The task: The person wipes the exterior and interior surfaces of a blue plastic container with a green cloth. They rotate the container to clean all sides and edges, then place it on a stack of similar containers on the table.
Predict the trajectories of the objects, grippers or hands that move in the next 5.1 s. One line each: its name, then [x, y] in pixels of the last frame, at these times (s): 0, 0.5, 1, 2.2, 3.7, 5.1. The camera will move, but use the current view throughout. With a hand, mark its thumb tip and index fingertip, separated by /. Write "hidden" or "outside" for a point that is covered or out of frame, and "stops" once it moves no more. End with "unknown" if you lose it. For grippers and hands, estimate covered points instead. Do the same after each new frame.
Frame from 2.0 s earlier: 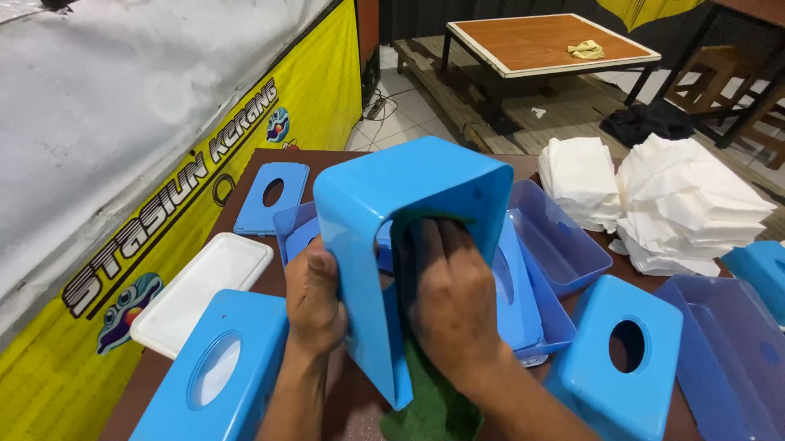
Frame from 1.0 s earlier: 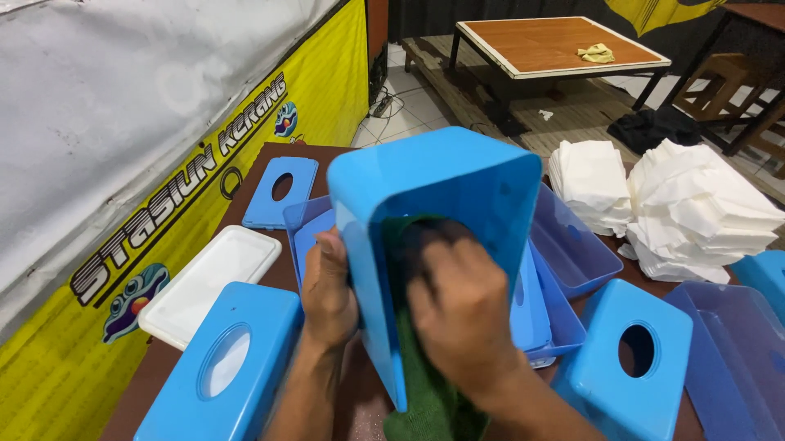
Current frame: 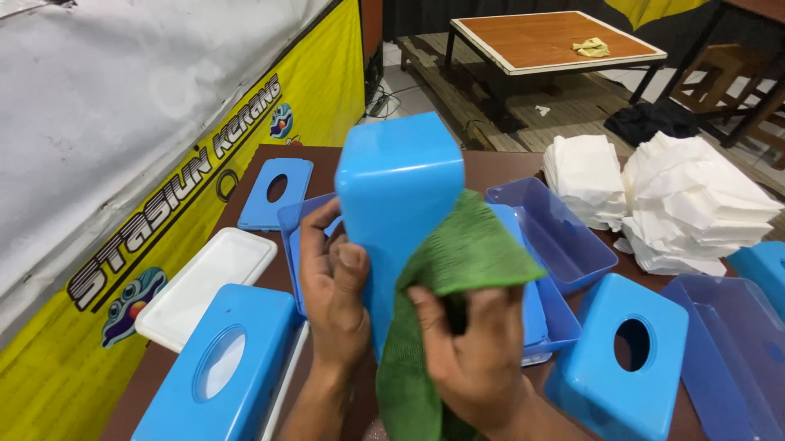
blue plastic tissue box cover: [399, 233] [429, 288] [429, 297] [433, 337] [428, 323] [428, 323]
green cloth: [448, 282] [488, 337] [502, 313] [579, 296] [541, 274] [543, 271]
flat blue lid with oval hole: hidden [383, 183] [383, 183] [383, 183] [382, 186] [385, 166]
left hand: [353, 254]/[352, 208] [376, 230]/[348, 176] [397, 227]/[382, 178] [410, 267]/[393, 241] [366, 189]/[368, 185] [368, 162]/[363, 149]
right hand: [418, 297]/[450, 260] [519, 245]/[511, 233] [503, 268]/[518, 240] [668, 259]/[692, 211] [611, 248]/[627, 203] [604, 253]/[625, 208]

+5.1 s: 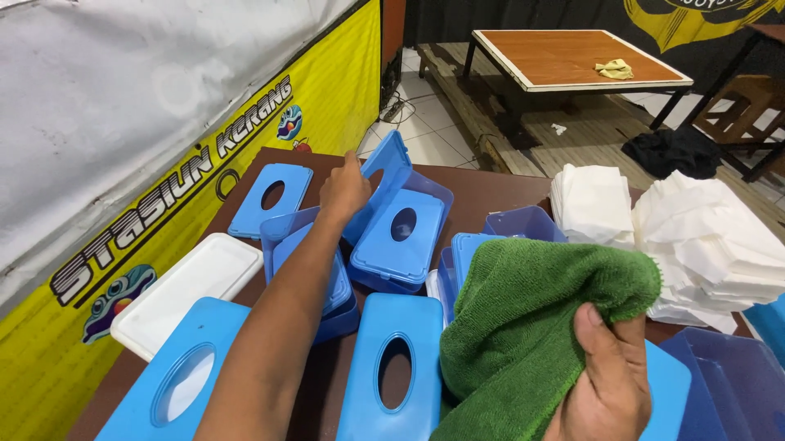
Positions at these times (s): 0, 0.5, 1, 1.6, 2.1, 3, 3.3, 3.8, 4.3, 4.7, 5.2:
green cloth: [527, 325] [531, 319] [545, 335] [494, 359] [511, 365] [432, 372] [505, 361] [476, 369] [386, 384] [442, 370] [519, 357]
flat blue lid with oval hole: [378, 184] [377, 113] [462, 252] [461, 291] [467, 283] [418, 275] [469, 299] [444, 293] [352, 262] [427, 287] [464, 295]
left hand: [362, 177]/[358, 163] [377, 159]/[367, 136] [424, 262]/[423, 299] [436, 295]/[428, 333] [444, 307]/[425, 344] [392, 262]/[388, 309] [450, 302]/[428, 340] [423, 287]/[418, 331] [329, 235]/[337, 281] [403, 269]/[406, 313] [451, 309]/[435, 338]
right hand: [596, 314]/[624, 263] [601, 312]/[631, 259] [638, 328]/[634, 260] [495, 320]/[517, 298] [533, 310]/[546, 309] [436, 341]/[430, 328] [528, 302]/[542, 307] [466, 311]/[482, 309] [385, 363]/[394, 359] [446, 330]/[449, 316] [547, 294]/[568, 297]

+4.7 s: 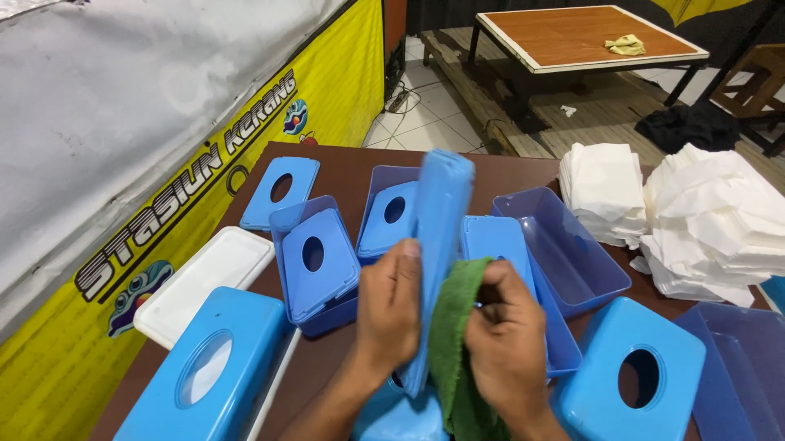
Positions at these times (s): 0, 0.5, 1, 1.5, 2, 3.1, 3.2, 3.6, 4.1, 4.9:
green cloth: [451, 343] [526, 326] [488, 331] [523, 326] [513, 334] [490, 349] [490, 349] [492, 353] [505, 344] [486, 355]
flat blue lid with oval hole: [433, 263] [469, 269] [449, 249] [460, 279] [443, 299] [415, 300] [413, 301] [416, 307] [421, 300] [406, 319]
left hand: [409, 247]/[413, 290] [457, 283]/[443, 313] [440, 274]/[433, 307] [423, 268]/[381, 214] [441, 308]/[420, 265] [417, 310]/[378, 281] [417, 310]/[380, 281] [418, 317]/[385, 280] [424, 284]/[390, 268] [417, 336]/[375, 306]
right hand: [454, 305]/[456, 291] [552, 264]/[572, 266] [489, 281]/[520, 266] [549, 283]/[552, 268] [539, 264]/[548, 253] [523, 310]/[509, 290] [525, 311]/[518, 289] [520, 305]/[505, 295] [528, 293]/[527, 267] [496, 295]/[492, 292]

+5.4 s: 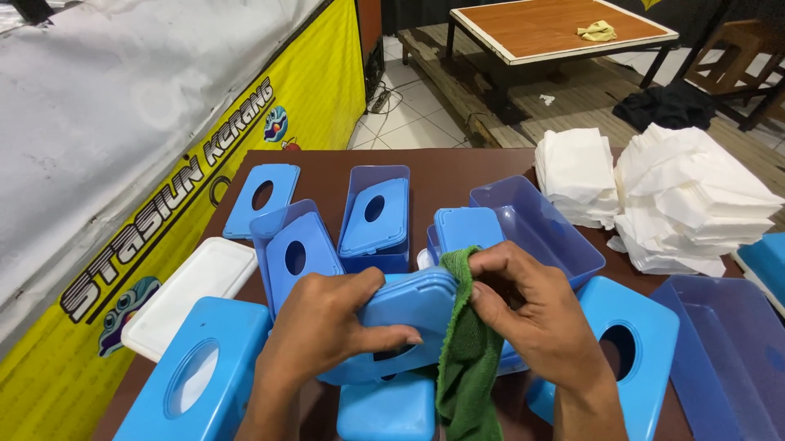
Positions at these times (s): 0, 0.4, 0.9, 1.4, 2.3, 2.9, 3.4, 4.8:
green cloth: [469, 349] [466, 355] [470, 362] [461, 368] [458, 363] [458, 343] [461, 324] [439, 272]
flat blue lid with oval hole: [392, 325] [386, 321] [383, 330] [375, 326] [363, 318] [364, 304] [361, 299] [419, 260]
left hand: [417, 343]/[359, 311] [394, 331]/[329, 309] [392, 340]/[337, 315] [381, 342]/[342, 297] [364, 322]/[333, 278] [356, 306]/[332, 263] [336, 294]/[322, 266] [363, 293]/[380, 309]
right hand: [471, 287]/[464, 287] [479, 301]/[473, 297] [470, 316]/[474, 313] [470, 326]/[465, 318] [465, 320]/[469, 307] [480, 302]/[475, 287] [473, 260]/[458, 238] [387, 320]/[390, 270]

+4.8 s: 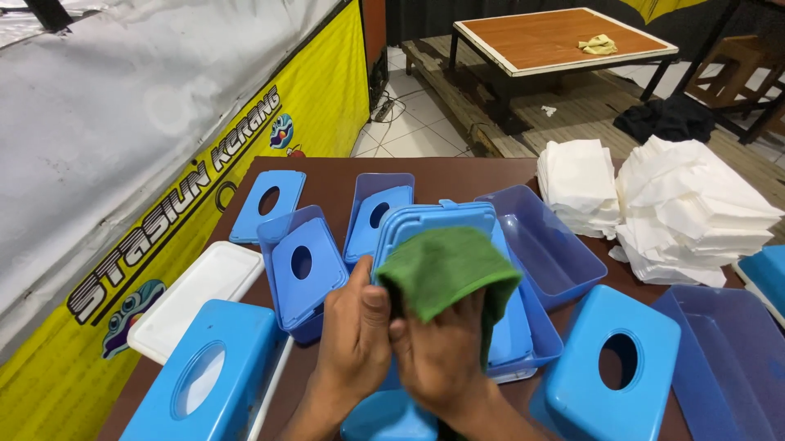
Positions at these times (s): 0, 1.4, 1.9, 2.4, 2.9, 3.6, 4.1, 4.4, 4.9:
green cloth: [448, 276] [484, 274] [426, 269] [435, 270] [452, 277] [433, 279] [468, 307] [460, 314] [452, 320]
flat blue lid with oval hole: [429, 263] [429, 294] [323, 235] [344, 248] [391, 272] [384, 262] [443, 260] [440, 254] [431, 249]
left hand: [376, 293]/[390, 311] [404, 285]/[397, 319] [247, 252]/[291, 238] [275, 247]/[312, 240] [346, 272]/[348, 317] [352, 276]/[353, 311] [414, 327]/[403, 331] [416, 320]/[404, 325] [399, 314]/[393, 318]
right hand: [396, 322]/[399, 273] [473, 274]/[486, 222] [378, 311]/[383, 262] [394, 307]/[397, 255] [429, 293]/[429, 244] [405, 310]/[413, 262] [465, 281]/[496, 255] [454, 277]/[488, 234] [435, 290]/[476, 246]

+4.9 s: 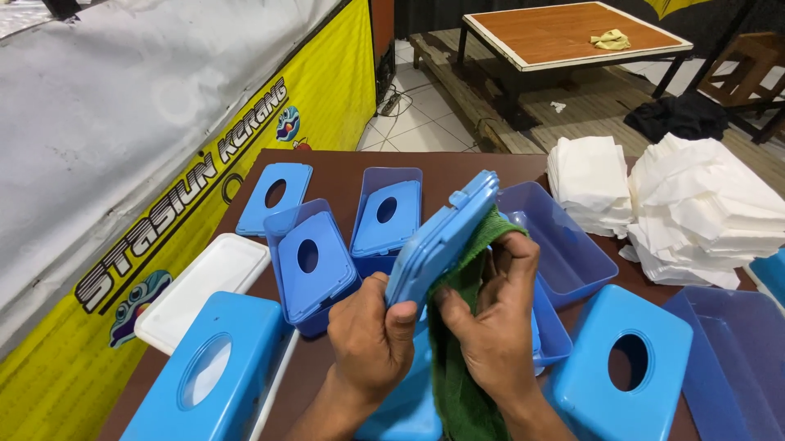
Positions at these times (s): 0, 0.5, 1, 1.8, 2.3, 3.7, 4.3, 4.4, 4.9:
green cloth: [460, 318] [465, 320] [460, 321] [466, 316] [466, 279] [435, 304] [510, 269] [490, 269] [501, 275]
flat blue lid with oval hole: [439, 245] [448, 250] [447, 247] [454, 255] [407, 253] [450, 230] [468, 315] [450, 315] [450, 324]
left hand: [407, 311]/[399, 315] [422, 313]/[408, 315] [415, 312]/[403, 315] [425, 319]/[413, 320] [378, 314]/[411, 291] [432, 305]/[441, 304] [467, 352]/[492, 272] [460, 350]/[473, 282] [450, 368]/[495, 311]
right hand: [442, 287]/[486, 243] [454, 275]/[491, 233] [455, 280]/[494, 240] [470, 270]/[499, 235] [435, 291]/[460, 235] [444, 325]/[420, 311] [534, 295]/[535, 229] [530, 300]/[528, 234] [501, 327]/[493, 259]

